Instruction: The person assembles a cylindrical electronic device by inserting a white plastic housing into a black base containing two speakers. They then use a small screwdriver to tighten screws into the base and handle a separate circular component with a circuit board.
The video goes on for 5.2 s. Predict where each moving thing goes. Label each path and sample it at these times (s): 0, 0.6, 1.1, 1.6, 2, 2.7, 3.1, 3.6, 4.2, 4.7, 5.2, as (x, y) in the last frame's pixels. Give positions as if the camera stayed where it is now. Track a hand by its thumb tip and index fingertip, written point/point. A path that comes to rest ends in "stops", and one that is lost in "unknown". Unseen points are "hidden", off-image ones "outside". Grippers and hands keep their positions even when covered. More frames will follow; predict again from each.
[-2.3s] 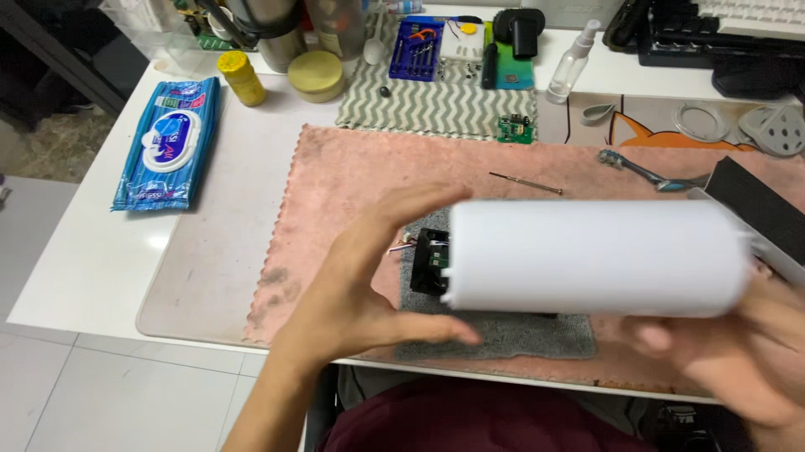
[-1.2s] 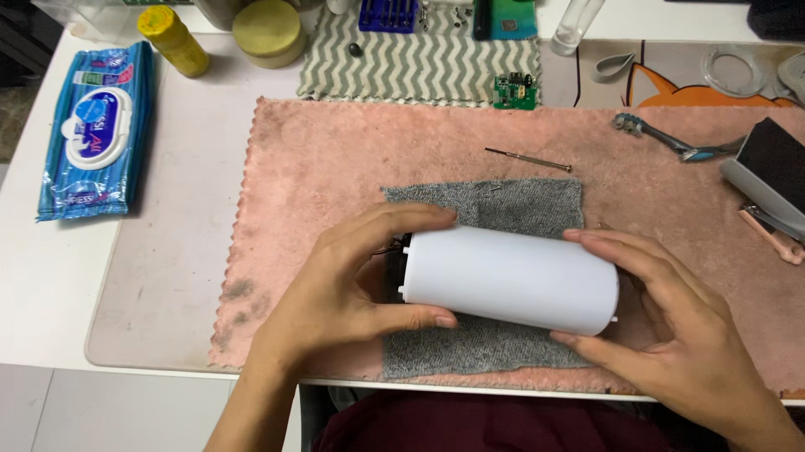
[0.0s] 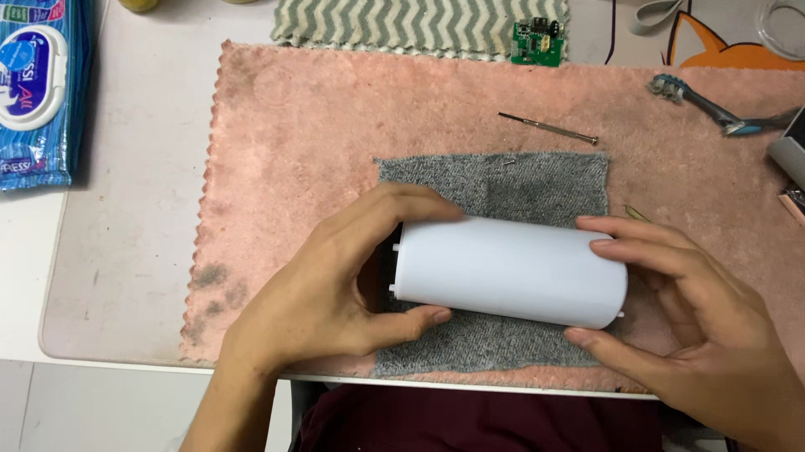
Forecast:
white plastic half-cylinder housing: (509, 272) (512, 277) (461, 295) (679, 343) (600, 370) (613, 443) (582, 394) (539, 280) (581, 317) (631, 325) (645, 313)
black speaker base with wires: (387, 270) (387, 270) (387, 270) (387, 270) (387, 270) (387, 270) (387, 270) (387, 270) (483, 328) (552, 333) (565, 329)
left hand: (449, 319)/(456, 217) (425, 330)/(438, 225) (424, 331)/(416, 180) outside/(569, 285) outside/(582, 413) outside/(605, 405) (485, 371)/(523, 307) (404, 366)/(391, 204) (478, 435)/(467, 243) outside/(562, 267) (588, 450)/(583, 254)
right hand: (575, 340)/(592, 247) (574, 340)/(605, 236) unknown

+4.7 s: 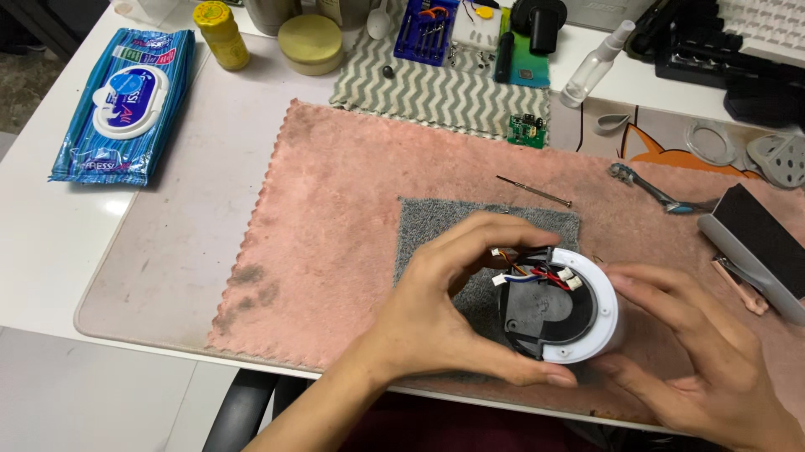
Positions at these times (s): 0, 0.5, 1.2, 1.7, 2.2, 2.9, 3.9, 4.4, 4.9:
white plastic half-cylinder housing: (601, 309) (611, 304) (634, 305) (620, 304) (620, 322) (613, 313) (608, 337) (620, 326) (628, 358)
black speaker base with wires: (546, 305) (560, 316) (555, 308) (562, 316) (565, 340) (564, 366) (549, 343) (564, 321) (567, 355)
left hand: (561, 385)/(554, 246) (573, 375)/(567, 242) (571, 365)/(561, 234) (573, 373)/(565, 240) (581, 391)/(577, 248) (560, 341)/(566, 250) (627, 380)/(568, 255) (623, 386)/(575, 248) (632, 414)/(590, 276)
right hand: (593, 362)/(613, 277) (606, 350)/(625, 280) (626, 347)/(644, 275) (620, 353)/(634, 278) (616, 351)/(620, 287) (623, 358)/(613, 292) (592, 368)/(613, 284) (579, 370)/(618, 279) (577, 365)/(600, 285)

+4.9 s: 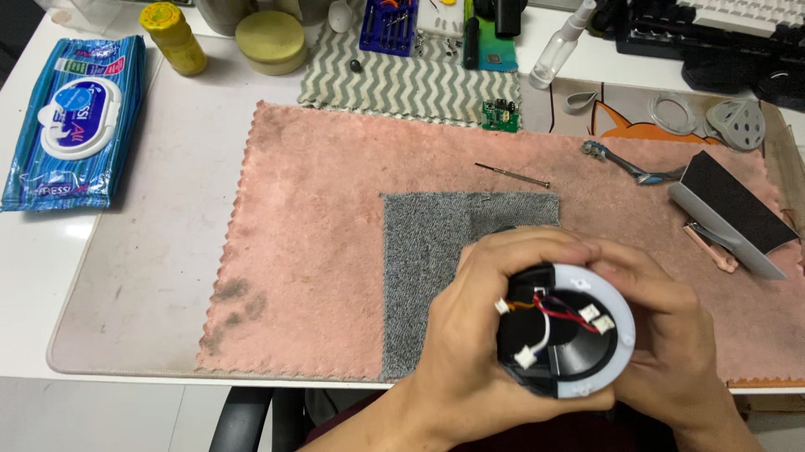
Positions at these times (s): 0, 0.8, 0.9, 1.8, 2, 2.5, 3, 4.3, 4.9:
white plastic half-cylinder housing: (613, 330) (575, 259) (590, 256) (584, 393) (579, 390) (522, 281) (532, 280) hidden hidden
black speaker base with wires: (553, 331) (524, 247) (538, 243) (566, 324) (560, 326) (453, 246) (534, 227) (496, 213) (483, 213)
left hand: (623, 386)/(572, 256) (576, 398)/(628, 389) (583, 401)/(631, 396) (634, 444)/(629, 233) (614, 440)/(616, 256) (546, 334)/(492, 185) (476, 300)/(466, 154) (479, 264)/(466, 185) (460, 261)/(451, 180)
right hand: (565, 340)/(580, 261) (605, 277)/(547, 297) (617, 284)/(561, 293) (540, 343)/(582, 253) (537, 362)/(583, 271) (516, 348)/(547, 216) (535, 312)/(587, 223) (531, 97)/(525, 97) (447, 42)/(453, 44)

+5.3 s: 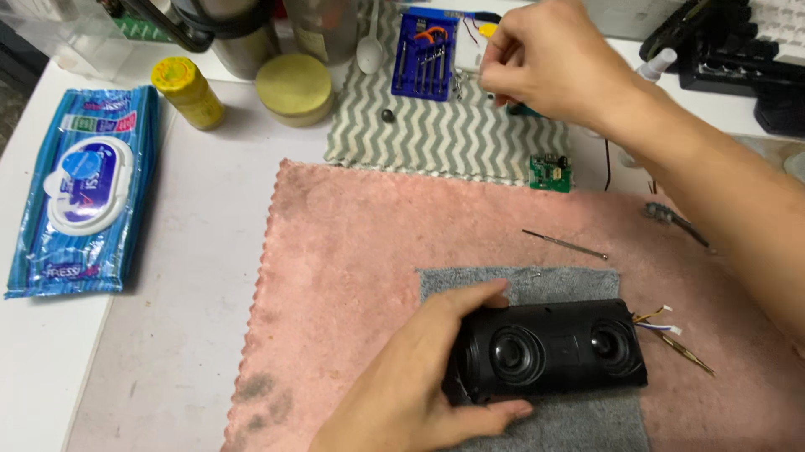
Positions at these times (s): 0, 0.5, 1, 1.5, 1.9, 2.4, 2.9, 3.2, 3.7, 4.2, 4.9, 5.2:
black speaker base with wires: (550, 349) (539, 367) (541, 371) (550, 357) (544, 349) (545, 349) (555, 358) (557, 363) (559, 362) (560, 359) (548, 355) (548, 354)
small silver screw: (537, 272) (537, 272) (537, 272) (537, 272) (537, 272) (537, 272) (537, 272) (537, 272) (537, 272) (545, 286) (557, 309) hidden
left hand: (522, 414)/(499, 283) (522, 423)/(463, 253) (520, 429)/(461, 258) (516, 422)/(470, 262) (508, 407)/(475, 268) (513, 408)/(477, 278) (522, 424)/(484, 290) stops
right hand: (495, 76)/(493, 85) (499, 326)/(475, 321) (476, 326)/(482, 334) (488, 77)/(489, 72) (462, 85)/(464, 82) (507, 134)/(514, 137) (679, 338)/(666, 320) (653, 342)/(638, 337) (645, 338)/(619, 318) (529, 281)/(528, 268) (574, 307)/(568, 306) (564, 309)/(567, 319)

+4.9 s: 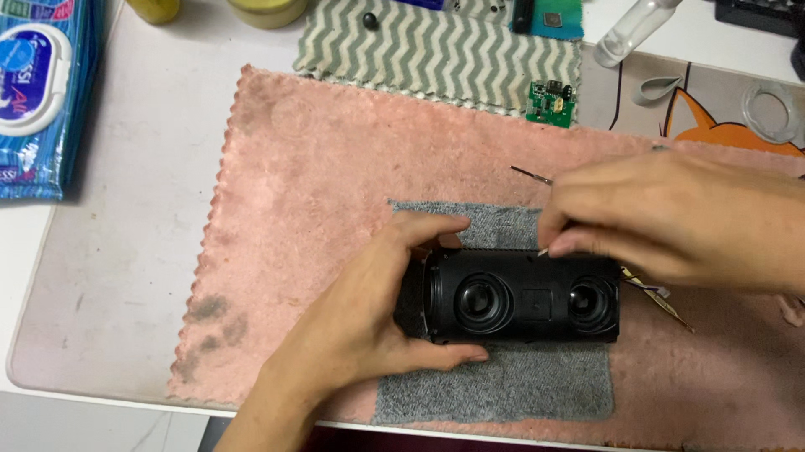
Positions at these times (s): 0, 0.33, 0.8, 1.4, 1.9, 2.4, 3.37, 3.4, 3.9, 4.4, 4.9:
black speaker base with wires: (523, 296) (523, 295) (523, 296) (515, 290) (528, 295) (491, 295) (520, 307) (519, 306) (497, 282) (498, 288) (530, 294)
left hand: (478, 359)/(459, 225) (480, 358)/(462, 227) (481, 360)/(462, 225) (476, 354)/(466, 226) (486, 360)/(470, 226) (474, 352)/(432, 200) (475, 364)/(442, 211) (475, 366)/(444, 213) (466, 346)/(452, 225) (469, 353)/(454, 228) (484, 350)/(470, 244)
right hand: (560, 249)/(554, 250) (550, 254)/(551, 264) (510, 55)/(498, 49) outside outside (484, 227)/(492, 231) (513, 70)/(520, 70) (512, 44)/(517, 44) outside outside (685, 305)/(656, 281)

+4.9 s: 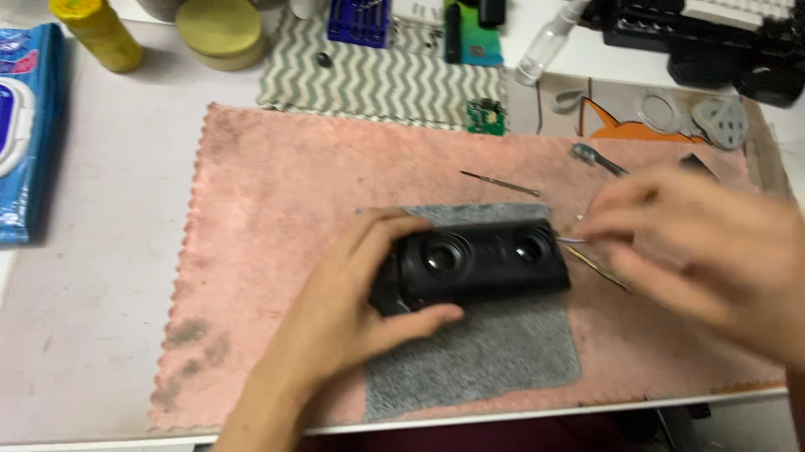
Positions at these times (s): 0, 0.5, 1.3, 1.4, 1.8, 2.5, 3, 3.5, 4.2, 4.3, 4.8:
black speaker base with wires: (484, 261) (493, 271) (488, 270) (480, 258) (471, 245) (484, 246) (491, 278) (491, 264) (486, 263) (486, 263) (491, 278)
small silver screw: hidden hidden hidden hidden (393, 23) hidden hidden hidden (492, 299) (493, 301) hidden
left hand: (454, 317)/(429, 227) (462, 320)/(437, 234) (459, 325)/(429, 240) (454, 317)/(424, 231) (442, 301)/(423, 225) (459, 300)/(429, 221) (457, 330)/(428, 245) (461, 324)/(426, 227) (453, 321)/(418, 225) (454, 321)/(417, 224) (456, 336)/(432, 237)
right hand: (603, 250)/(580, 235) (608, 306)/(590, 289) (493, 63)/(491, 53) (452, 35)/(443, 32) (407, 23)/(398, 22) (430, 40)/(439, 32) (560, 159)/(571, 171) (512, 308)/(510, 298) (504, 300)/(502, 291) (506, 301)/(503, 293) (526, 196)/(515, 183)

